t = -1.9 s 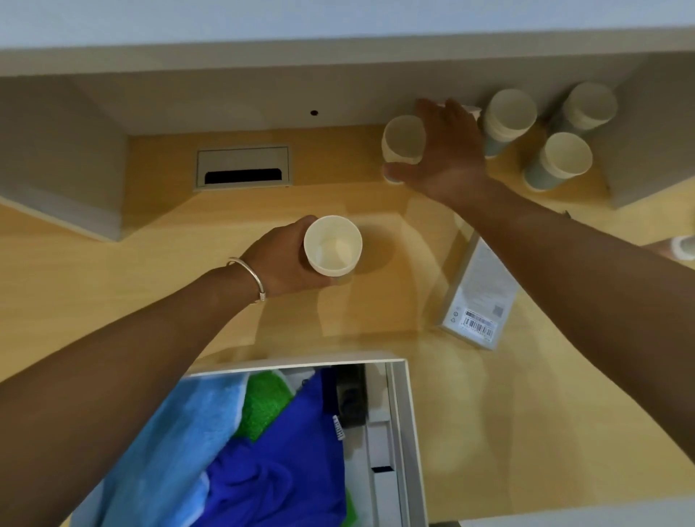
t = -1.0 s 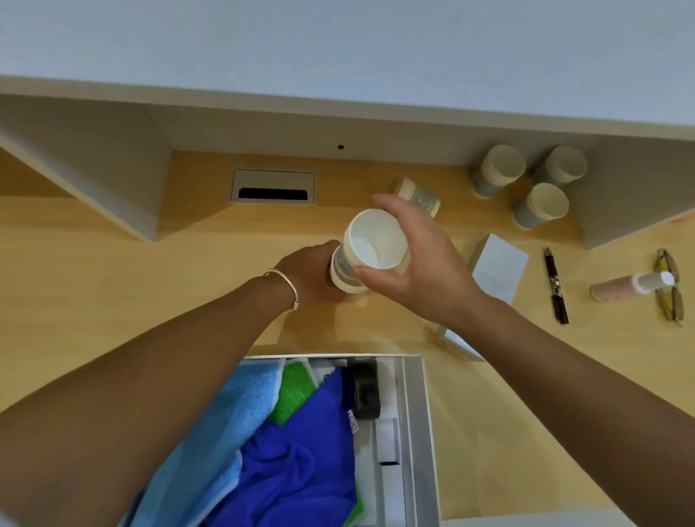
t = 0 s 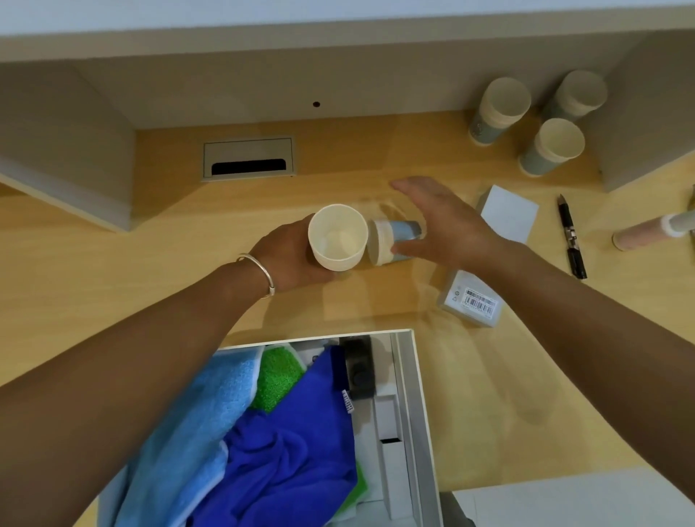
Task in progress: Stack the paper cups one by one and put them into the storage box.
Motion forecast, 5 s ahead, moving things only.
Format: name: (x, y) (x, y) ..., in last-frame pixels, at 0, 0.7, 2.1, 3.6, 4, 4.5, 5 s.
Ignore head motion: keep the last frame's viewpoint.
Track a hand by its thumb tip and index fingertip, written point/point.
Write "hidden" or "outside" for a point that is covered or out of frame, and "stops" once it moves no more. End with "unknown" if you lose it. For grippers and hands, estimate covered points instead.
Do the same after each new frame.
stack of paper cups: (338, 240) (344, 239) (424, 228) (421, 243) (437, 235) (439, 230) (443, 228)
white and blue paper cup: (394, 241) (388, 181) hidden hidden hidden hidden hidden
white and blue paper cup: (500, 110) (500, 110) (510, 105) (472, 205) (457, 218) hidden hidden
left hand: (347, 274)/(340, 220) (352, 271)/(346, 224) (427, 265)/(423, 223) (436, 269)/(432, 230) (455, 264)/(445, 231) stops
right hand: (393, 250)/(390, 183) (361, 212)/(391, 122) (499, 126)/(526, 76) (464, 237)/(469, 161) (447, 258)/(449, 176) (541, 153)/(578, 117) (541, 160)/(572, 91)

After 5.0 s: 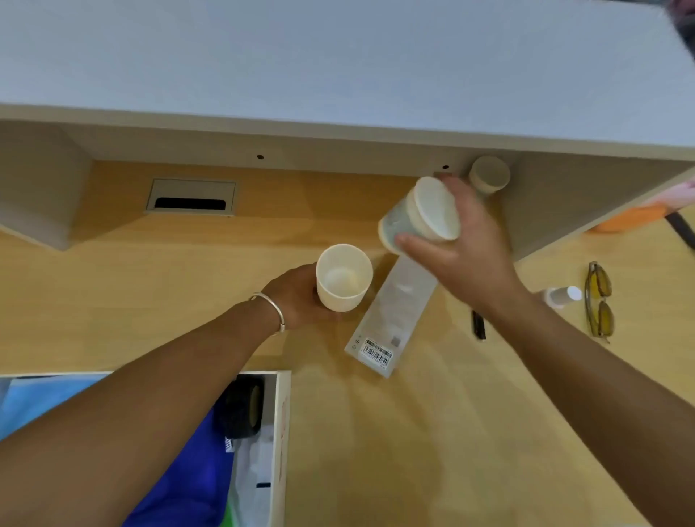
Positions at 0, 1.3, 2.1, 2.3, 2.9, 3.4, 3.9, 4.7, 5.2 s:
stack of paper cups: (343, 280) (336, 284) (341, 290) (331, 301) (348, 284) (346, 281) (340, 283) (228, 317) (89, 415)
white and blue paper cup: (488, 176) (482, 179) (354, 252) (334, 274) (346, 279) hidden hidden hidden hidden
left hand: (350, 316)/(346, 280) (351, 315)/(347, 273) (322, 322)/(327, 271) (290, 320)/(293, 262) (308, 324)/(309, 270) (337, 316)/(339, 268) (354, 293)/(341, 225) (97, 350)/(135, 306) outside
right hand: (399, 234)/(432, 181) (460, 186)/(490, 174) (342, 279)/(368, 197) (326, 300)/(346, 223) (337, 309)/(360, 238) (348, 320)/(349, 271) (337, 319)/(342, 272) (256, 365)/(252, 304) (106, 468)/(99, 393)

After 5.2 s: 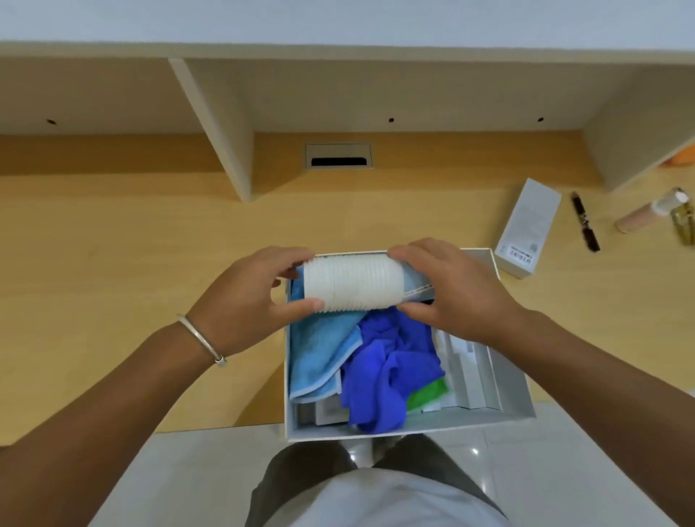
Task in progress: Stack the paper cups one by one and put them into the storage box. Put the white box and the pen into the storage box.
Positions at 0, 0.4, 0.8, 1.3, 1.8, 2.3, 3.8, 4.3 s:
white box with barcode: (528, 227) (528, 227) (528, 227) (528, 227) (547, 217) (529, 222) (384, 335) (398, 335)
black pen: (584, 222) (584, 222) (584, 222) (584, 222) (586, 222) (577, 223) (534, 239) (538, 255)
left hand: (323, 304)/(317, 250) (321, 296)/(313, 262) (329, 293)/(322, 258) (479, 260)/(475, 209) (564, 241)/(534, 193) (541, 256)/(509, 201) (346, 366)/(365, 299) (377, 365)/(389, 281)
right hand: (401, 305)/(391, 254) (395, 302)/(393, 261) (400, 311)/(404, 268) (555, 276)/(566, 248) (599, 248)/(600, 230) (602, 244)/(598, 233) (538, 277)/(545, 255) (550, 294)/(555, 272)

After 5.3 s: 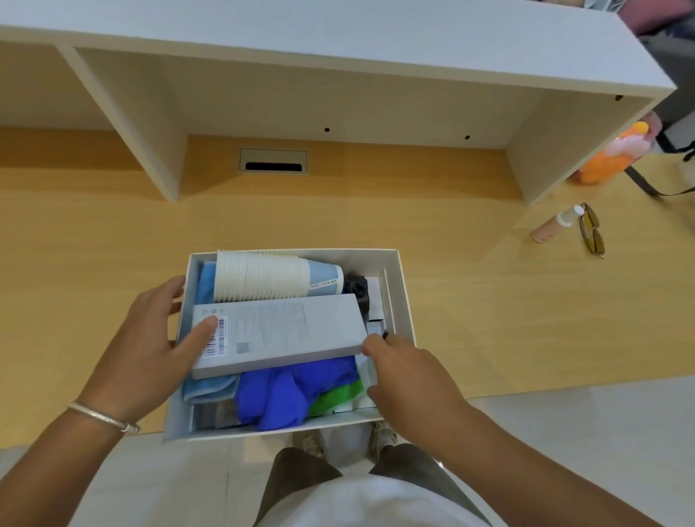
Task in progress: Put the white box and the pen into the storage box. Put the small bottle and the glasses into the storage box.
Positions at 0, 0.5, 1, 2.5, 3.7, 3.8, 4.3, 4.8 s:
white box with barcode: (279, 334) (624, 306) stops
black pen: (384, 335) (652, 339) stops
small pink bottle with white cap: (556, 224) (556, 224) (556, 224) (559, 221) outside outside (500, 352) (500, 352)
yellow-tinted glasses: (592, 230) (592, 230) (592, 230) (594, 228) outside outside (675, 301) (510, 304)
open white storage box: (293, 343) (298, 343) (406, 334) (622, 312) stops
left hand: (215, 322)/(192, 275) (200, 319)/(214, 304) (343, 305)/(343, 291) (578, 232)/(559, 223) outside outside (580, 320)/(566, 284) (560, 317)/(547, 284)
right hand: (372, 378)/(361, 346) (406, 334)/(393, 313) (505, 328)/(489, 307) (583, 230)/(604, 240) outside outside (693, 307)/(687, 305) (691, 305)/outside

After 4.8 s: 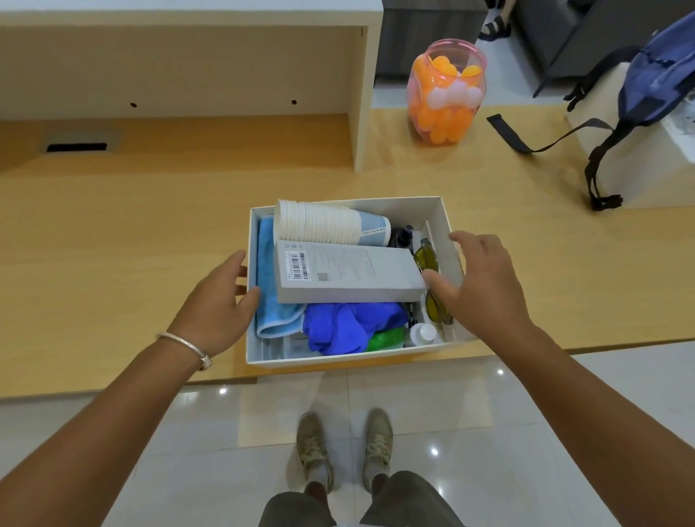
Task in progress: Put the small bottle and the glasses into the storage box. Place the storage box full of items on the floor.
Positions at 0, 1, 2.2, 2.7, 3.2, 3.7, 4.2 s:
open white storage box: (354, 281) (437, 368) (418, 475) (383, 415) (371, 378) (368, 346) (368, 346)
left hand: (258, 287)/(256, 251) (325, 403)/(331, 364) (351, 501)/(352, 464) (344, 431)/(344, 411) (337, 387)/(338, 375) (338, 353)/(338, 344) (339, 352)/(336, 345)
right hand: (429, 270)/(453, 233) (556, 377)/(538, 337) (493, 491)/(485, 462) (427, 420)/(422, 404) (406, 386)/(404, 370) (393, 354)/(396, 340) (400, 353)/(401, 342)

